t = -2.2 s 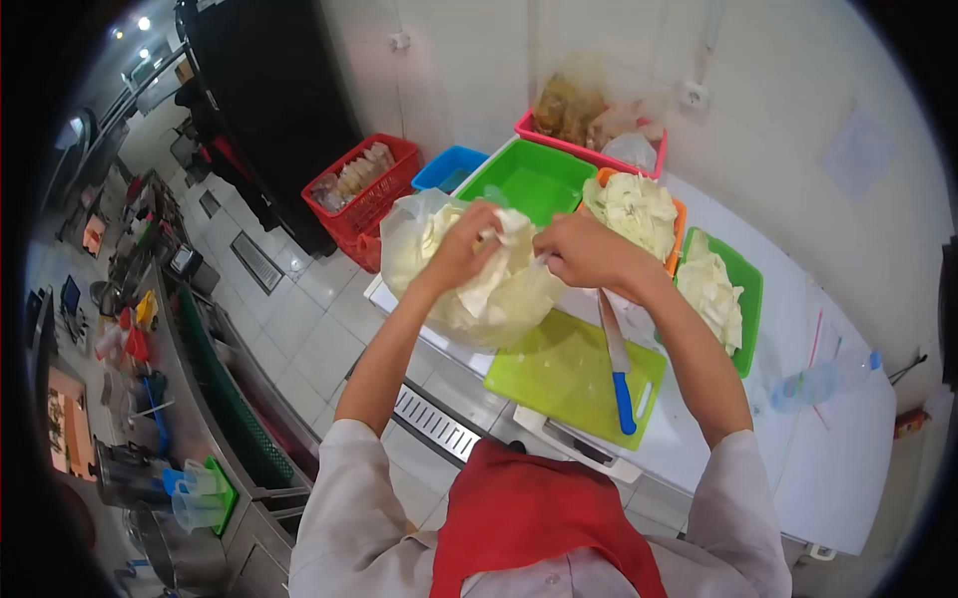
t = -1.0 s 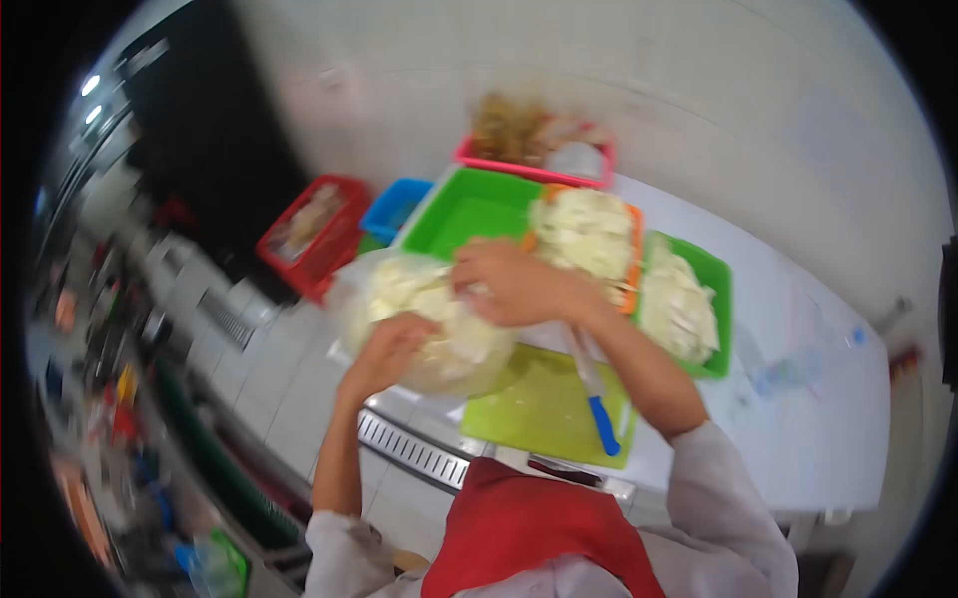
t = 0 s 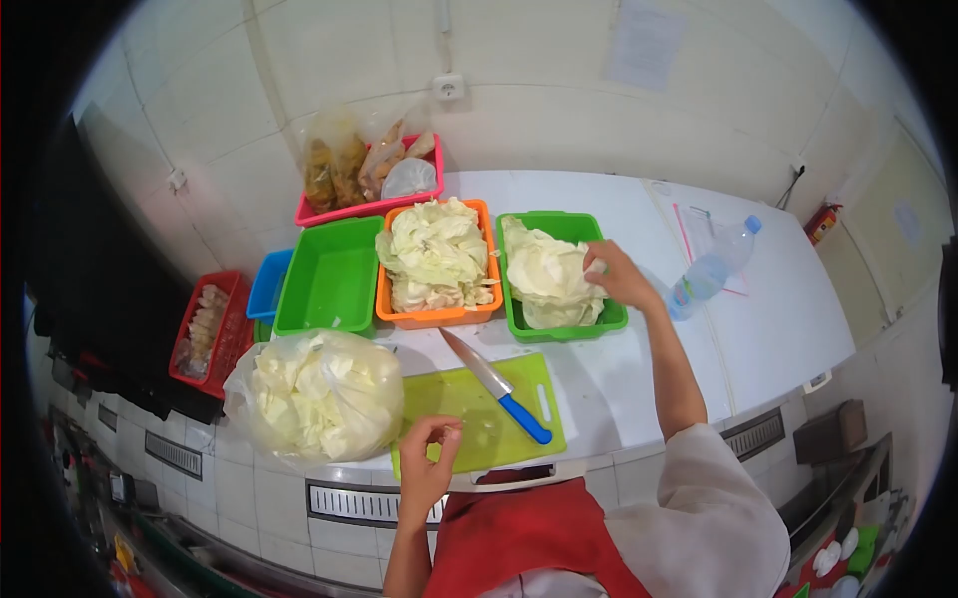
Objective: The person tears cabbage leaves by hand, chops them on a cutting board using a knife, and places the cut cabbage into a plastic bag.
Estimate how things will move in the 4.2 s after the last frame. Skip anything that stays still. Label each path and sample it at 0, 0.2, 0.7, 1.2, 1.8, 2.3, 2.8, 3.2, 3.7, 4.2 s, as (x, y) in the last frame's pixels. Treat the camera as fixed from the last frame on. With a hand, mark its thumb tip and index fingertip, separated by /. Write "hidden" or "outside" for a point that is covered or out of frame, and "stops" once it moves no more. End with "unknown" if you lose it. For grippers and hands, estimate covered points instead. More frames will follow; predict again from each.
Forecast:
blue-handled kitchen knife: (497, 387) (497, 387) (497, 387) (491, 378) (477, 424) (478, 426) (565, 485) (550, 413) (502, 450) (502, 450)
small pale cabbage leaf: hidden hidden (529, 297) (466, 449) (465, 418) (462, 418) (471, 418) (479, 418) (299, 409) hidden
large pale cabbage leaf: (551, 269) (573, 250) (564, 257) (581, 237) stops
left hand: (455, 429)/(451, 418) (485, 389)/(481, 377) (513, 283)/(516, 256) (456, 427)/(445, 408) (445, 410)/(442, 400) (442, 414)/(443, 403) (439, 417)/(433, 402) (467, 400)/(474, 391) (307, 415)/(302, 389) (333, 427)/(329, 387)
right hand: (589, 277)/(588, 267) (610, 241)/(607, 236) (586, 239)/(578, 232) (506, 419)/(505, 389) (502, 468)/(507, 451) (503, 468)/(507, 449) (596, 508)/(594, 493) (554, 427)/(556, 408) (372, 393)/(320, 389) (356, 369)/(348, 363)

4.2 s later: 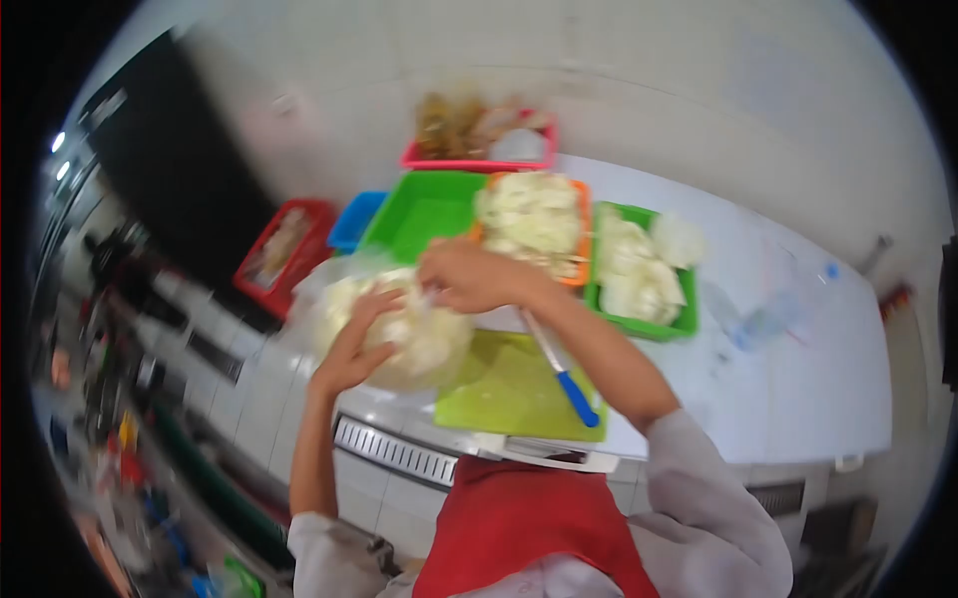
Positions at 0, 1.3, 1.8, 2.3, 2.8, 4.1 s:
blue-handled kitchen knife: (555, 363) (556, 347) (548, 379) (536, 382) (533, 379) (526, 400)
large pale cabbage leaf: (677, 241) (535, 400) (535, 378) stops
left hand: (396, 347)/(405, 309) (510, 366)/(518, 354) (504, 353)/(508, 341) (502, 353)/(506, 340) (499, 350)/(505, 339) (501, 381)/(487, 366)
right hand: (437, 297)/(430, 290) (571, 398)/(566, 368) (561, 421)/(569, 413) (549, 424)/(556, 415) (540, 408)/(546, 404) (544, 438)/(550, 428)

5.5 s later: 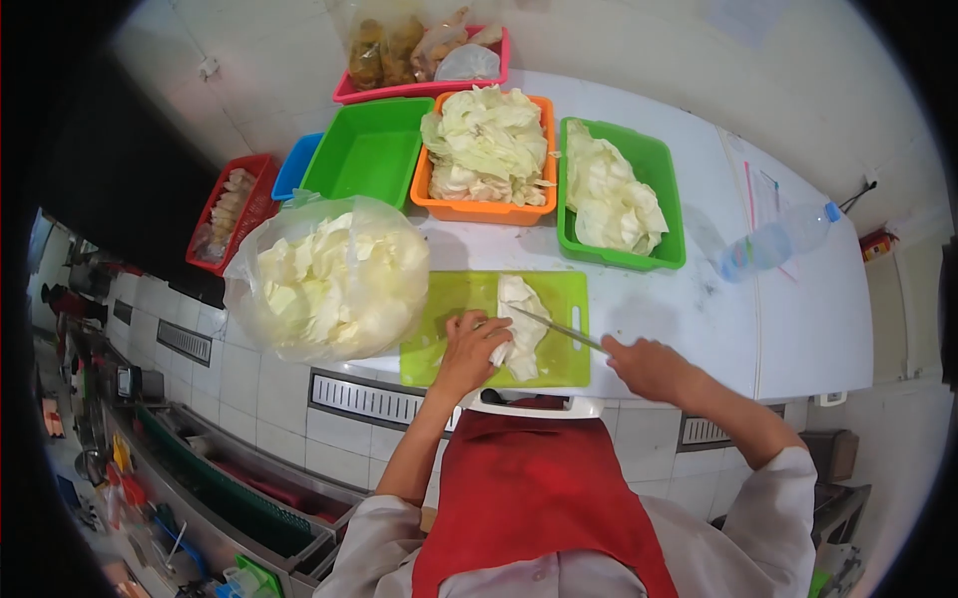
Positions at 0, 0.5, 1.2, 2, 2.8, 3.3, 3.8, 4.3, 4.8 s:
blue-handled kitchen knife: (576, 335) (640, 364) (519, 256) (563, 299) (563, 299) (563, 299) (563, 299) (563, 299) (549, 283)
clear plastic bag of cut cabbage: (329, 280) (329, 280) (329, 280) (327, 288) (318, 277) (326, 283) (329, 270) (321, 258) (321, 258)
large pale cabbage leaf: (518, 326) (523, 323) (477, 354) hidden hidden hidden hidden hidden hidden
pale cabbage leaf: hidden hidden hidden hidden hidden hidden (617, 217) (630, 218) (496, 320)
left hand: (491, 356)/(508, 338) (491, 343)/(513, 305) (445, 372)/(442, 346) (241, 254)/(242, 206) (206, 224)/(205, 233) (350, 279)/(342, 244) (405, 316)/(370, 295) (454, 320)/(429, 289) (478, 321)/(477, 294)
right hand: (613, 361)/(608, 341) (668, 397)/(676, 386) (513, 283)/(509, 258) (296, 302)/(270, 293) (352, 233)/(362, 224) (299, 243)/(310, 231) (643, 197)/(648, 176) (655, 173)/(633, 178) (572, 314)/(579, 289)

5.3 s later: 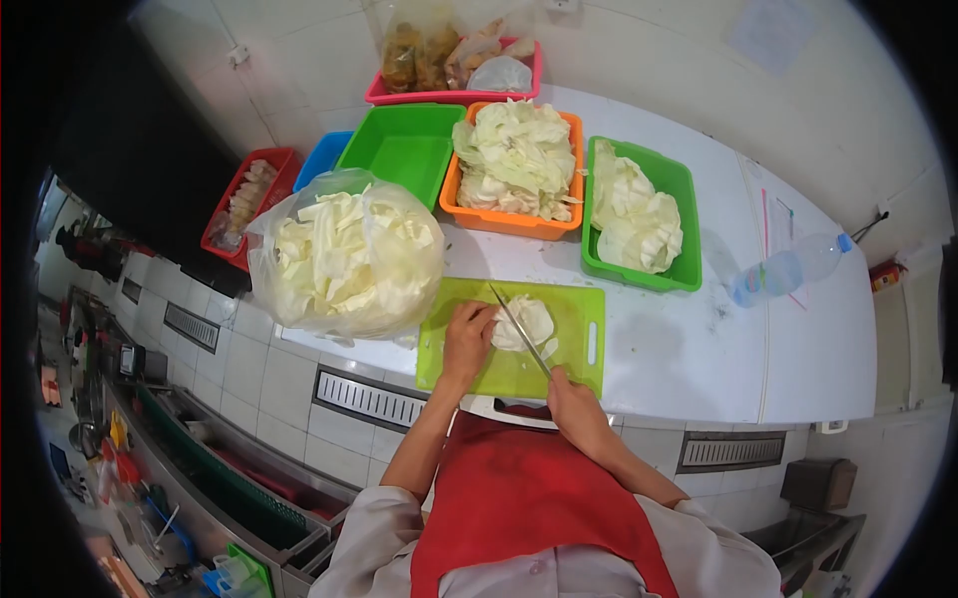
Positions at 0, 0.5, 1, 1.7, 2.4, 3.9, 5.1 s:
blue-handled kitchen knife: (530, 344) (529, 340) (526, 334) (585, 344) (570, 347) (555, 336) (590, 327)
pale cabbage leaf: (522, 324) (521, 322) (521, 321) (484, 334) (309, 251) hidden hidden
left hand: (491, 319)/(498, 304) (488, 320)/(495, 301) (488, 315)/(494, 299) (459, 316)/(463, 294) (291, 232)/(283, 214) (272, 228)/(273, 207) (517, 327)/(514, 308)
right hand: (550, 387)/(556, 383) (548, 383)/(553, 378) (546, 369)/(547, 360) (592, 363)/(600, 365) (577, 370)/(586, 363) (566, 365)/(571, 345) (565, 201)/(565, 185)

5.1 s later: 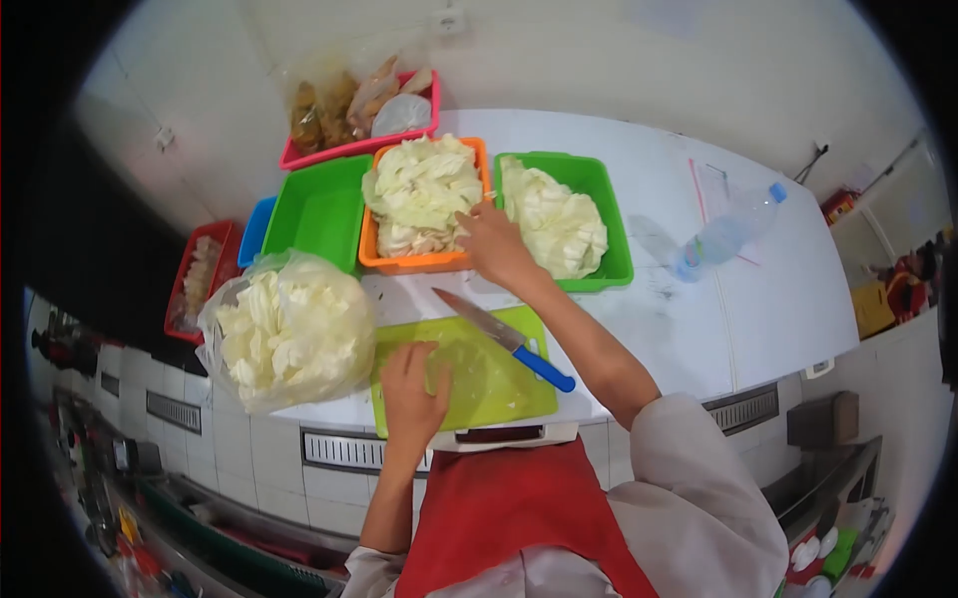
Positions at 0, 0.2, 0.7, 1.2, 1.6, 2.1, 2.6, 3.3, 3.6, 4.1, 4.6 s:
blue-handled kitchen knife: (506, 338) (506, 338) (506, 338) (506, 338) (487, 332) (510, 352) (475, 375) (467, 377) (477, 383) (505, 416) (453, 398)
rounded pale cabbage leaf: hidden (558, 242) (551, 243) (492, 371) (429, 339) (413, 350) (456, 368) (452, 362) (459, 367) (456, 357) (456, 360)
left hand: (444, 365)/(436, 348) (450, 374)/(439, 353) (460, 372)/(456, 360) (456, 340)/(443, 310) (419, 350)/(430, 352) (418, 356)/(430, 359) (428, 354)/(426, 341) (428, 353)/(424, 339) (420, 354)/(419, 340) (410, 392)/(402, 373) (401, 390)/(399, 369)
right hand: (467, 233)/(465, 217) (544, 199)/(541, 192) (576, 245)/(578, 241) (481, 343)/(455, 308) (515, 365)/(505, 331) (523, 371)/(523, 350) (499, 406)/(504, 400) (487, 408)/(487, 397) (502, 410)/(502, 398) (547, 453)/(552, 443) (490, 424)/(485, 412)

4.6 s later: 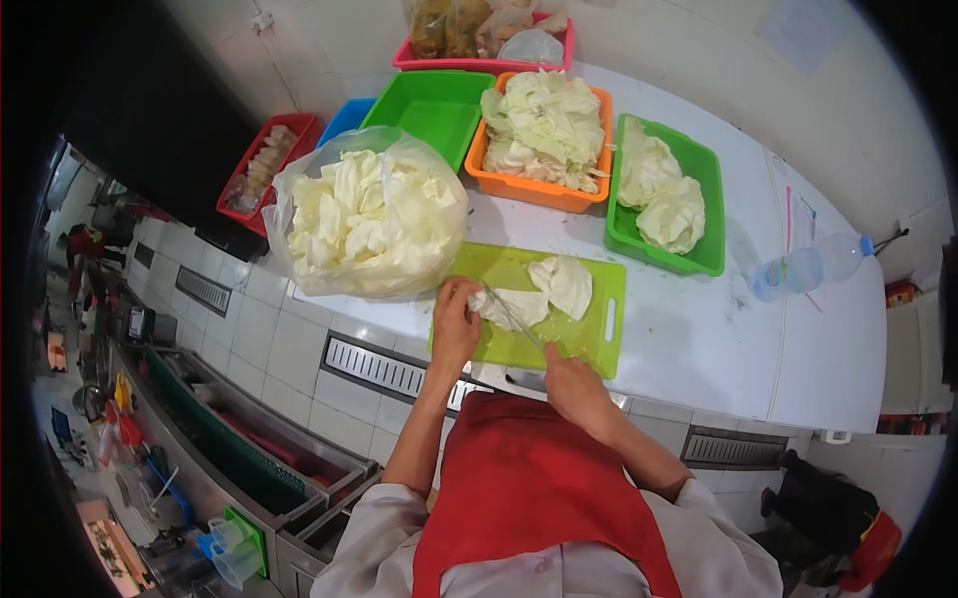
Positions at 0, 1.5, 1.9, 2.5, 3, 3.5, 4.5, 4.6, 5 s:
blue-handled kitchen knife: (527, 332) (636, 343) (636, 342) (632, 321) (645, 329) (618, 319) (548, 317) (548, 317) (567, 290)
rounded pale cabbage leaf: (536, 296) (570, 283) (559, 249) (548, 260) (527, 281) (526, 285) (328, 243) (390, 252) (511, 275)
left hand: (471, 310)/(478, 287) (425, 232)/(416, 179) (538, 251)/(546, 245) (516, 256)/(540, 266) (571, 333)/(545, 266) (508, 292)/(488, 262) (304, 248)/(312, 226) (370, 263)/(378, 239) (498, 285)/(491, 292)
right hand: (554, 370)/(553, 357) (638, 370)/(648, 367) (638, 372)/(646, 375) (642, 359)/(647, 365) (648, 356)/(653, 363) (624, 355)/(627, 342) (384, 183)/(378, 175) (437, 199)/(435, 194) (591, 335)/(597, 302)

